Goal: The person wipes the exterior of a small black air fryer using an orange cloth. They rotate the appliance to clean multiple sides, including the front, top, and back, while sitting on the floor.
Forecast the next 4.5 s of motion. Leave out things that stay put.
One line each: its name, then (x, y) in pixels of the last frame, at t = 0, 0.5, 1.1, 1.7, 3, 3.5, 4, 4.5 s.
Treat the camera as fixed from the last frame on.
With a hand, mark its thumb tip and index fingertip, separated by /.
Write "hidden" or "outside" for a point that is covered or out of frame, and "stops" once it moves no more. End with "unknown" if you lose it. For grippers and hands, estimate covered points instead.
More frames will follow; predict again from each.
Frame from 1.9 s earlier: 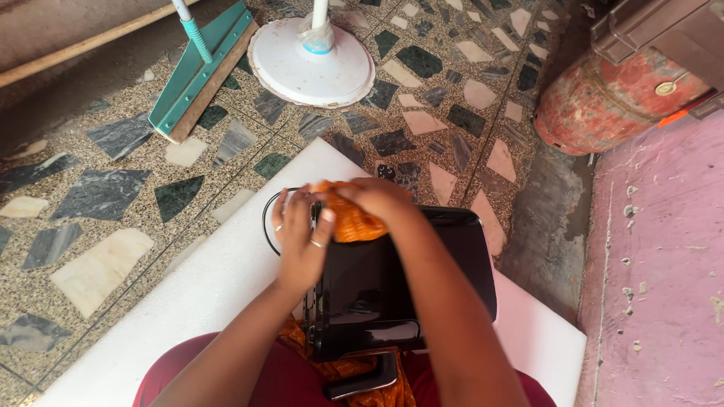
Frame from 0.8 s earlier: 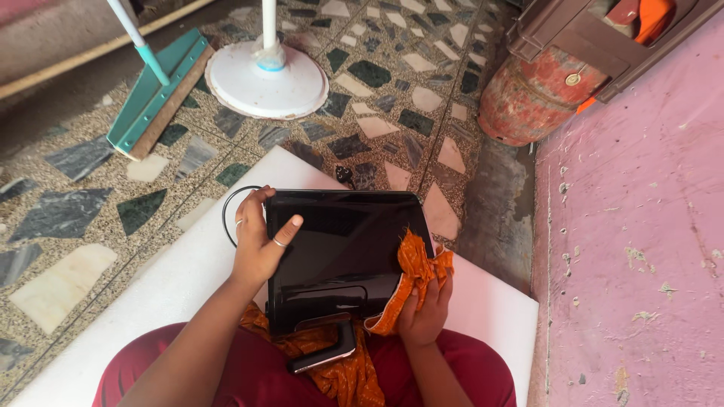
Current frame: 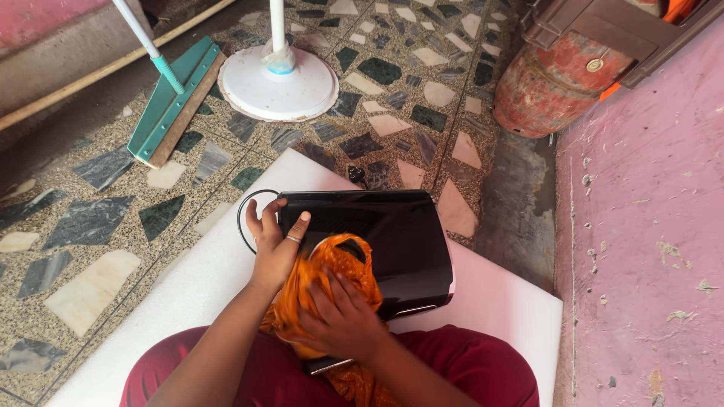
orange cloth: (328, 283) (429, 252) (332, 217) (352, 207) (386, 303) (325, 334) (416, 257) (398, 209)
black air fryer: (364, 253) (354, 251) (364, 260) (368, 264) (361, 269) (367, 262) (353, 261) (363, 257)
left hand: (304, 216)/(283, 202) (329, 229)/(298, 204) (327, 235)/(301, 211) (326, 231)/(297, 204) (305, 232)/(292, 218) (309, 230)/(298, 219) (316, 233)/(297, 217) (330, 236)/(306, 212)
right hand: (296, 331)/(305, 304) (427, 255)/(431, 227) (325, 202)/(331, 208) (344, 195)/(349, 197) (369, 342)/(358, 316) (348, 358)/(319, 353) (416, 270)/(410, 245) (399, 197)/(401, 193)

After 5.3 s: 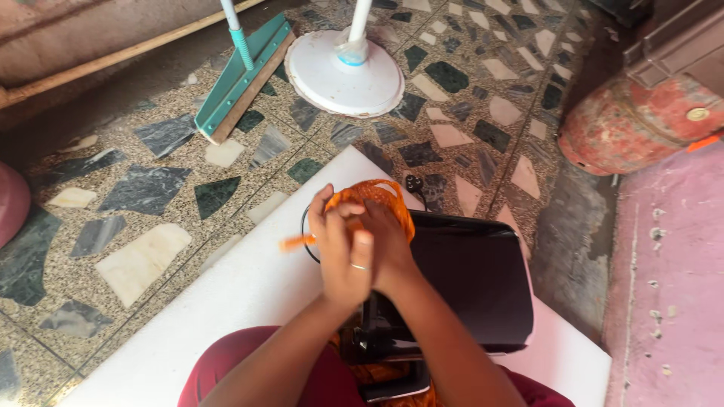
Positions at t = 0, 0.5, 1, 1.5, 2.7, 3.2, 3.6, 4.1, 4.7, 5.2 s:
orange cloth: (371, 206) (389, 318) (462, 295) (447, 234) (383, 217) (420, 294) (480, 310) (430, 301) (417, 311) (353, 217)
black air fryer: (439, 285) (435, 287) (412, 288) (416, 278) (432, 297) (428, 296) (421, 290) (426, 276) (426, 276) (427, 269)
left hand: (368, 233)/(351, 203) (358, 229)/(367, 219) (394, 278)/(380, 251) (408, 289)/(388, 247) (362, 245)/(343, 207) (429, 345)/(423, 301) (440, 392)/(449, 326) (430, 386)/(418, 357) (371, 275)/(369, 256) (420, 316)/(417, 283)
right hand: (339, 243)/(343, 210) (374, 358)/(370, 321) (444, 322)/(478, 285) (446, 229)/(470, 214) (341, 247)/(353, 208) (371, 337)/(392, 302) (476, 338)/(486, 320) (426, 315)/(437, 292) (324, 266)/(329, 241) (329, 190)/(340, 193)

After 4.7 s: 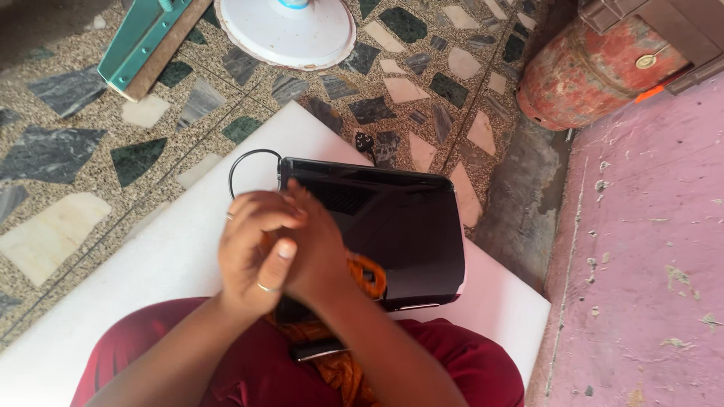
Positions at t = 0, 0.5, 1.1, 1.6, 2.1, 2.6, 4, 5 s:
orange cloth: (362, 276) (299, 182) (429, 183) (416, 178) (437, 192) (397, 300) (440, 201) (284, 171)
black air fryer: (371, 235) (369, 232) (374, 244) (369, 240) (362, 256) (366, 253) stops
left hand: (294, 241)/(294, 222) (356, 281)/(352, 247) (354, 260)/(345, 210) (356, 260)/(346, 209) (343, 259)/(330, 214) (317, 227)/(306, 204) (348, 253)/(316, 203) (360, 259)/(331, 194)
right hand: (258, 235)/(264, 208) (268, 153)/(284, 157) (340, 173)/(345, 178) (405, 173)/(411, 177) (440, 201)/(445, 181) (377, 311)/(394, 287) (442, 215)/(447, 190) (292, 165)/(284, 165)

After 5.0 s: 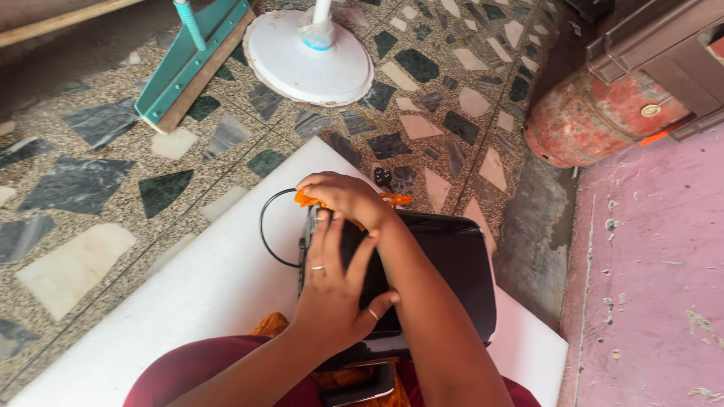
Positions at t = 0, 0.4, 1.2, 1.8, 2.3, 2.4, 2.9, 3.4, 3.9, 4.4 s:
orange cloth: (311, 199) (434, 204) (444, 208) (480, 283) (358, 330) (337, 326) (422, 330) (322, 325) (378, 216) (448, 207)
black air fryer: (396, 283) (398, 289) (410, 280) (393, 302) (405, 296) (404, 294) (400, 292) (408, 274) (409, 283) (414, 281)
left hand: (395, 297)/(371, 231) (401, 305)/(373, 237) (398, 298)/(371, 234) (372, 289)/(348, 242) (346, 267)/(339, 239) (330, 258)/(335, 236) (335, 258)/(337, 237) (252, 232)/(316, 207) (289, 227)/(300, 207) (384, 277)/(367, 237)
right hand: (320, 194)/(311, 192) (358, 202)/(361, 205) (452, 209)/(448, 202) (457, 300)/(478, 274) (318, 381)/(332, 347) (308, 379)/(300, 353) (433, 353)/(406, 357) (322, 369)/(295, 357) (306, 214)/(303, 204) (379, 201)/(379, 203)

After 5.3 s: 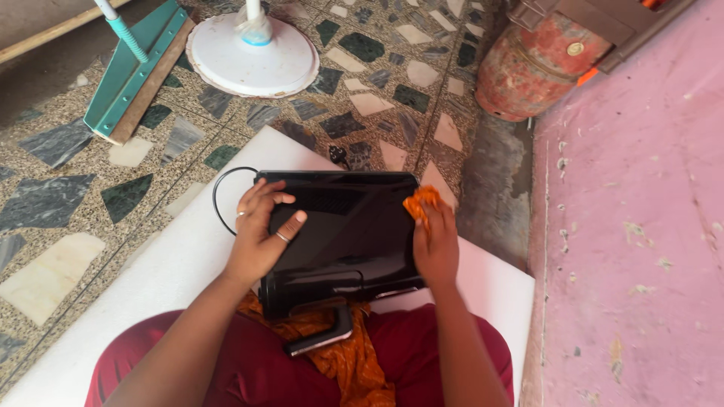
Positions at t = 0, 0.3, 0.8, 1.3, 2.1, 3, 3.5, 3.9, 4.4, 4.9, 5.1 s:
orange cloth: (422, 203) (436, 253) (308, 267) (401, 275) (443, 181) (400, 169) (448, 175) (405, 164) (402, 278) (325, 316) (376, 310)
black air fryer: (339, 241) (338, 232) (342, 231) (341, 227) (342, 221) (346, 226) (348, 226) (349, 243) (349, 245) (349, 243) (347, 238)
left hand: (302, 218)/(291, 200) (301, 220)/(290, 205) (288, 213)/(289, 204) (291, 210)/(294, 202) (316, 220)/(308, 202) (305, 211)/(287, 185) (308, 211)/(291, 188) (304, 218)/(285, 194) (310, 224)/(293, 204) stops
right hand: (423, 222)/(429, 204) (405, 263)/(432, 248) (291, 317)/(280, 304) (401, 290)/(388, 292) (381, 165)/(386, 169) (321, 167)/(332, 173) (373, 161)/(384, 172) (390, 195)/(404, 172) (344, 315)/(372, 280) (352, 339)/(336, 334) (407, 323)/(388, 322)

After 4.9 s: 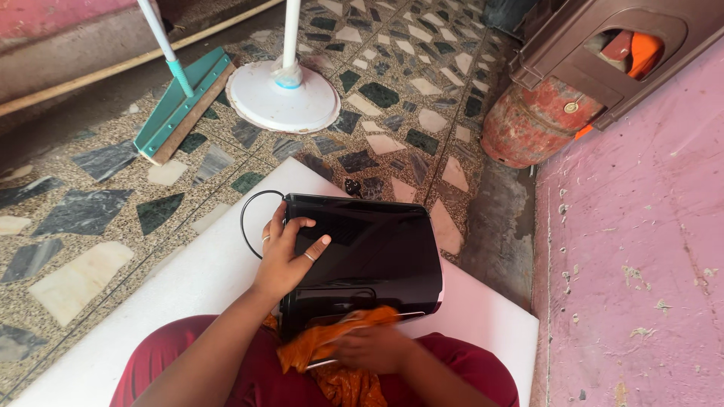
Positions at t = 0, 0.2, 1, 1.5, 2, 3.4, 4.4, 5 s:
orange cloth: (328, 337) (378, 333) (287, 211) (383, 200) (459, 225) (415, 257) (410, 258) (415, 242)
black air fryer: (360, 260) (358, 256) (357, 244) (357, 237) (360, 241) (345, 260) (346, 254) (349, 250)
left hand: (327, 243)/(312, 224) (325, 243)/(310, 223) (228, 210)/(264, 199) (340, 247)/(331, 211) (340, 248)/(333, 214) (326, 251)/(320, 227) (330, 251)/(324, 229) (332, 249)/(326, 228)
right hand: (354, 361)/(338, 355) (407, 348)/(389, 346) (279, 237)/(280, 221) (313, 188)/(315, 202) (388, 187)/(401, 204) (399, 294)/(409, 268) (407, 268)/(412, 258) (407, 251)/(426, 231)

